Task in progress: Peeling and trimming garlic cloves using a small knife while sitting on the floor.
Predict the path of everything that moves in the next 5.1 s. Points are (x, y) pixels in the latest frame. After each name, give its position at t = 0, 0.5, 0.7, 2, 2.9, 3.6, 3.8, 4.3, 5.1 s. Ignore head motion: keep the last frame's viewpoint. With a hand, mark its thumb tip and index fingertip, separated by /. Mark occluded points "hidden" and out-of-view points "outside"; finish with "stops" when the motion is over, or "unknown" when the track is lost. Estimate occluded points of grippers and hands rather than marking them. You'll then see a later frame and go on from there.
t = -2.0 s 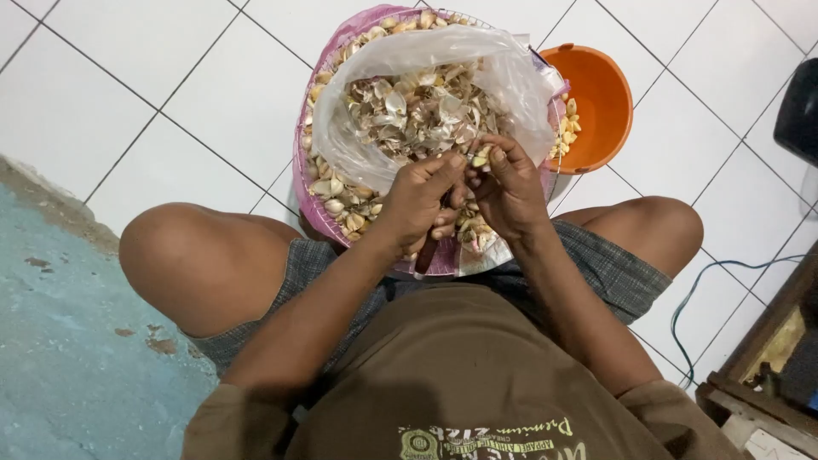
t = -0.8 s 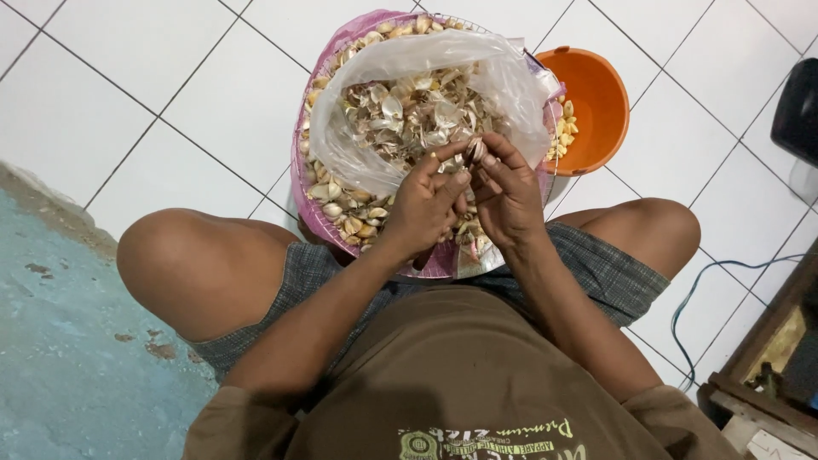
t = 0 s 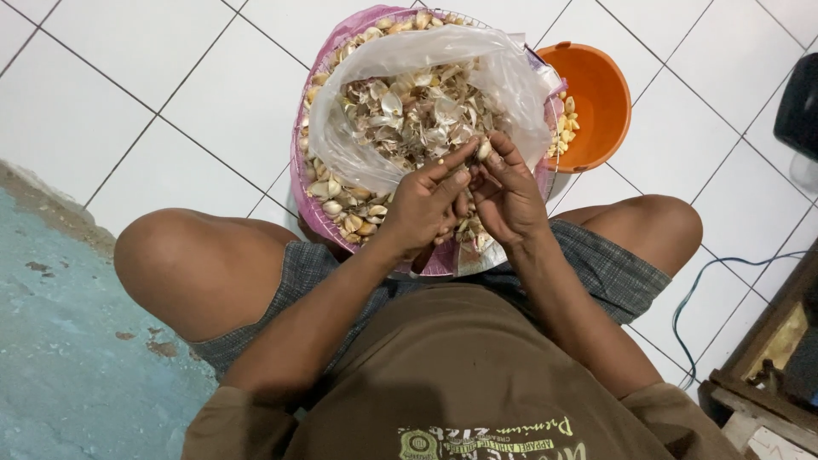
small knife with dark red handle: (445, 207) (443, 207) (443, 208) (443, 211) (441, 212) (439, 227) (442, 223) (439, 215) (448, 203)
small handful of garlic cloves: (483, 149) (480, 150) (481, 149) (482, 151) (479, 157) (481, 164) (481, 161) (482, 172) (486, 162)
left hand: (461, 173)/(469, 144) (458, 173)/(465, 142) (459, 174)/(467, 144) (460, 177)/(468, 147) (459, 174)/(467, 144) (459, 174)/(472, 151) (463, 177)/(472, 151) (452, 168)/(458, 143) (472, 192)/(472, 147)
right hand: (490, 157)/(492, 138) (488, 155)/(488, 136) (481, 157)/(487, 136) (486, 156)/(488, 141) (481, 165)/(486, 152) (489, 167)/(491, 154) (483, 165)/(486, 156) (491, 165)/(482, 149) (491, 160)/(486, 140)

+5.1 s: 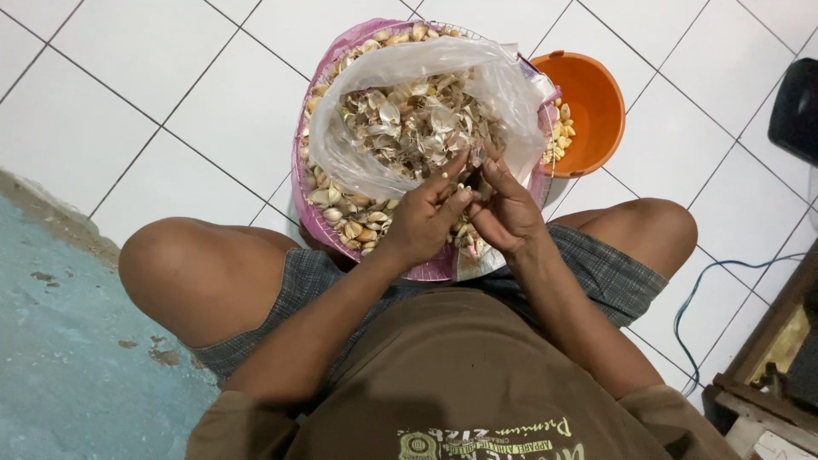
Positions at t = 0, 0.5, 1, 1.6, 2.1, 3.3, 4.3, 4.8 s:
small knife with dark red handle: (445, 207) (447, 216) (445, 215) (444, 220) (443, 218) (436, 227) (408, 183) (410, 169)
small handful of garlic cloves: (483, 166) (484, 169) (485, 171) (479, 168) (479, 167) (490, 180) (602, 145) hidden
left hand: (468, 196)/(467, 151) (462, 198)/(472, 173) (461, 196)/(474, 170) (459, 186)/(466, 168) (456, 187)/(462, 168) (456, 183)/(456, 169) (420, 140)/(404, 119) (420, 130)/(410, 93)
right hand: (488, 164)/(482, 145) (491, 174)/(486, 149) (487, 173)/(490, 163) (483, 169)/(480, 156) (479, 168)/(478, 156) (480, 178)/(493, 155) (625, 116)/(611, 105) (478, 235)/(471, 225)

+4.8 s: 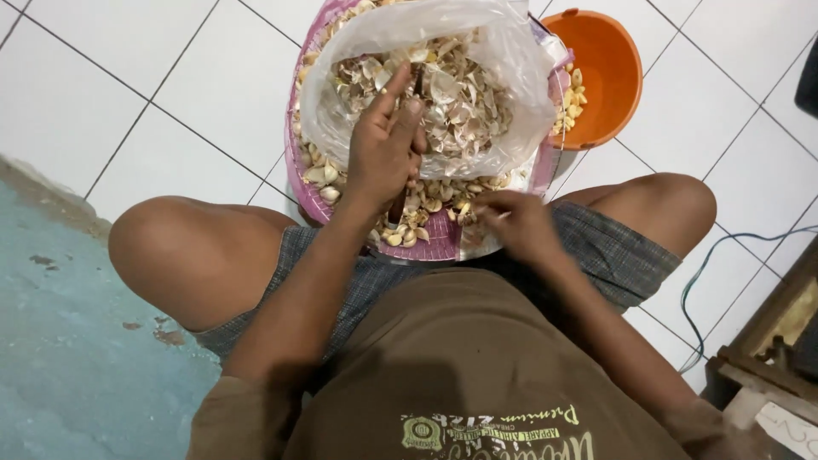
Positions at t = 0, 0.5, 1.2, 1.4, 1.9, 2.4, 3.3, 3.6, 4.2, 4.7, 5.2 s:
small knife with dark red handle: (408, 147) (397, 146) (410, 152) (409, 155) (450, 201) (452, 198) (447, 198) (451, 199) (451, 219) (447, 215) (424, 177)
large garlic clove: hidden hidden hidden hidden (502, 150) (498, 154) (499, 156) (496, 160) (486, 160) (491, 156) (478, 166)
left hand: (417, 104)/(406, 62) (407, 113)/(400, 73) (429, 132)/(419, 89) (428, 132)/(421, 89) (480, 199)/(489, 149) (481, 199)/(491, 151) (475, 191)/(474, 137) (476, 196)/(484, 148) (469, 170)/(471, 144) (465, 161)/(474, 141) (446, 147)/(447, 116)
right hand: (481, 215)/(474, 204) (445, 204)/(443, 196) (446, 205)/(439, 197) (453, 211)/(449, 199) (511, 159)/(508, 142) (516, 151)/(506, 132) (492, 167)/(492, 142) (491, 171)/(502, 140) (479, 170)/(494, 164) (504, 164)/(495, 147) (485, 174)/(479, 142)

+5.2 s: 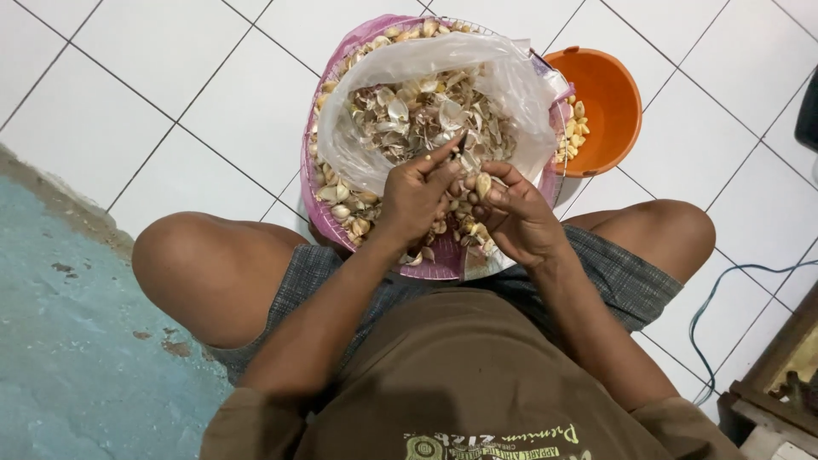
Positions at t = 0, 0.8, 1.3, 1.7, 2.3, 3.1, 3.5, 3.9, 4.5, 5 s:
small knife with dark red handle: (432, 194) (450, 206) (450, 207) (453, 209) (453, 230) (452, 224) (456, 215) (447, 213) (418, 167) (408, 169)
large garlic clove: (483, 185) (498, 162) (497, 165) (496, 166) (492, 170) (493, 172) (496, 171) (492, 174) (497, 208) hidden
left hand: (453, 167)/(454, 138) (478, 193)/(482, 159) (476, 195)/(483, 162) (480, 200)/(485, 163) (472, 196)/(476, 169) (472, 192)/(477, 166) (490, 211)/(490, 164) (475, 194)/(483, 163) (443, 137)/(412, 95) (423, 145)/(422, 117)
right hand: (490, 193)/(484, 163) (496, 179)/(511, 155) (491, 180)/(510, 160) (492, 179)/(509, 160) (490, 183)/(504, 165) (499, 178)/(505, 162) (502, 180)/(505, 154) (500, 183)/(502, 157) (471, 207)/(471, 207) (450, 216)/(448, 212)

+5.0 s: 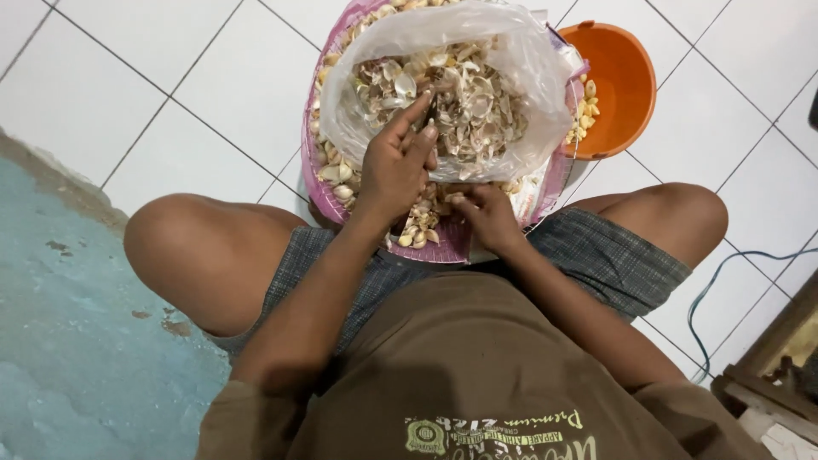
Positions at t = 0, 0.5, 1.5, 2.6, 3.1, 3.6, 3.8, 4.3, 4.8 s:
small knife with dark red handle: (412, 153) (414, 161) (419, 160) (453, 209) (454, 217) (458, 215) (458, 216) (457, 214) (455, 221)
small garlic clove: hidden hidden (467, 209) (502, 183) (498, 183) (497, 179) (493, 180) (515, 184) (517, 190)
left hand: (428, 127)/(427, 98) (434, 134)/(432, 102) (444, 144)/(444, 114) (483, 211)/(496, 177) (480, 194)/(483, 175) (478, 191)/(479, 174) (477, 188)/(478, 172) (481, 202)/(486, 173) (481, 196)/(490, 177)
right hand: (454, 202)/(452, 197) (503, 178)/(503, 198) (476, 215)/(470, 205) (504, 183)/(507, 180) (495, 184)/(498, 181) (494, 177)/(497, 169) (488, 181)/(497, 171) (490, 189)/(503, 150) (496, 193)/(508, 160)

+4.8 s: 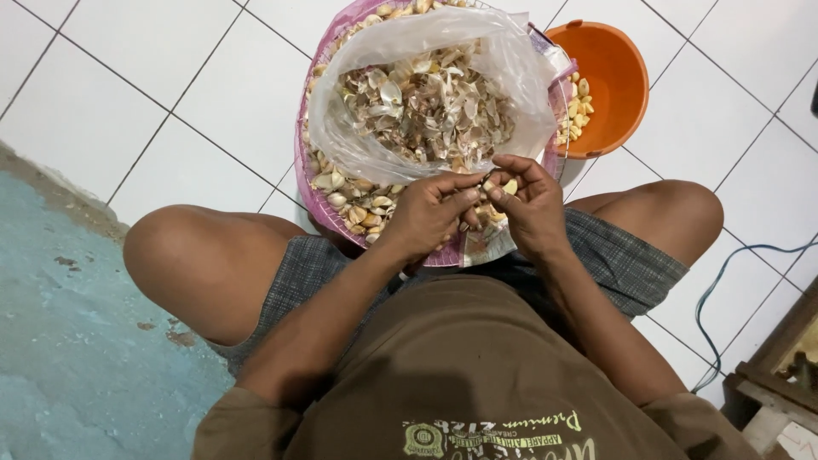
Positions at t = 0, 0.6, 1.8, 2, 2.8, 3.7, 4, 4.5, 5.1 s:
small knife with dark red handle: (447, 220) (448, 211) (436, 217) (422, 219) (398, 222) (396, 236) (400, 227) (412, 217) (421, 226)
large garlic clove: (496, 215) (500, 213) (496, 225) (491, 228) (491, 120) (499, 72) (533, 62) hidden hidden
small garlic clove: (509, 187) (491, 193) (486, 208) hidden hidden hidden hidden hidden hidden
left hand: (472, 193)/(481, 174) (467, 190)/(470, 166) (461, 205)/(462, 172) (438, 213)/(419, 163) (415, 220)/(403, 178) (412, 241)/(399, 188) (414, 234)/(403, 191) (426, 226)/(416, 189) (437, 233)/(432, 198)
right hand: (488, 190)/(499, 156) (497, 175)/(491, 174) (517, 170)/(477, 181) (501, 169)/(484, 211) (484, 120)/(464, 98) (465, 69)/(478, 78) (494, 52)/(509, 52) (627, 68)/(636, 79) (472, 227)/(477, 220)

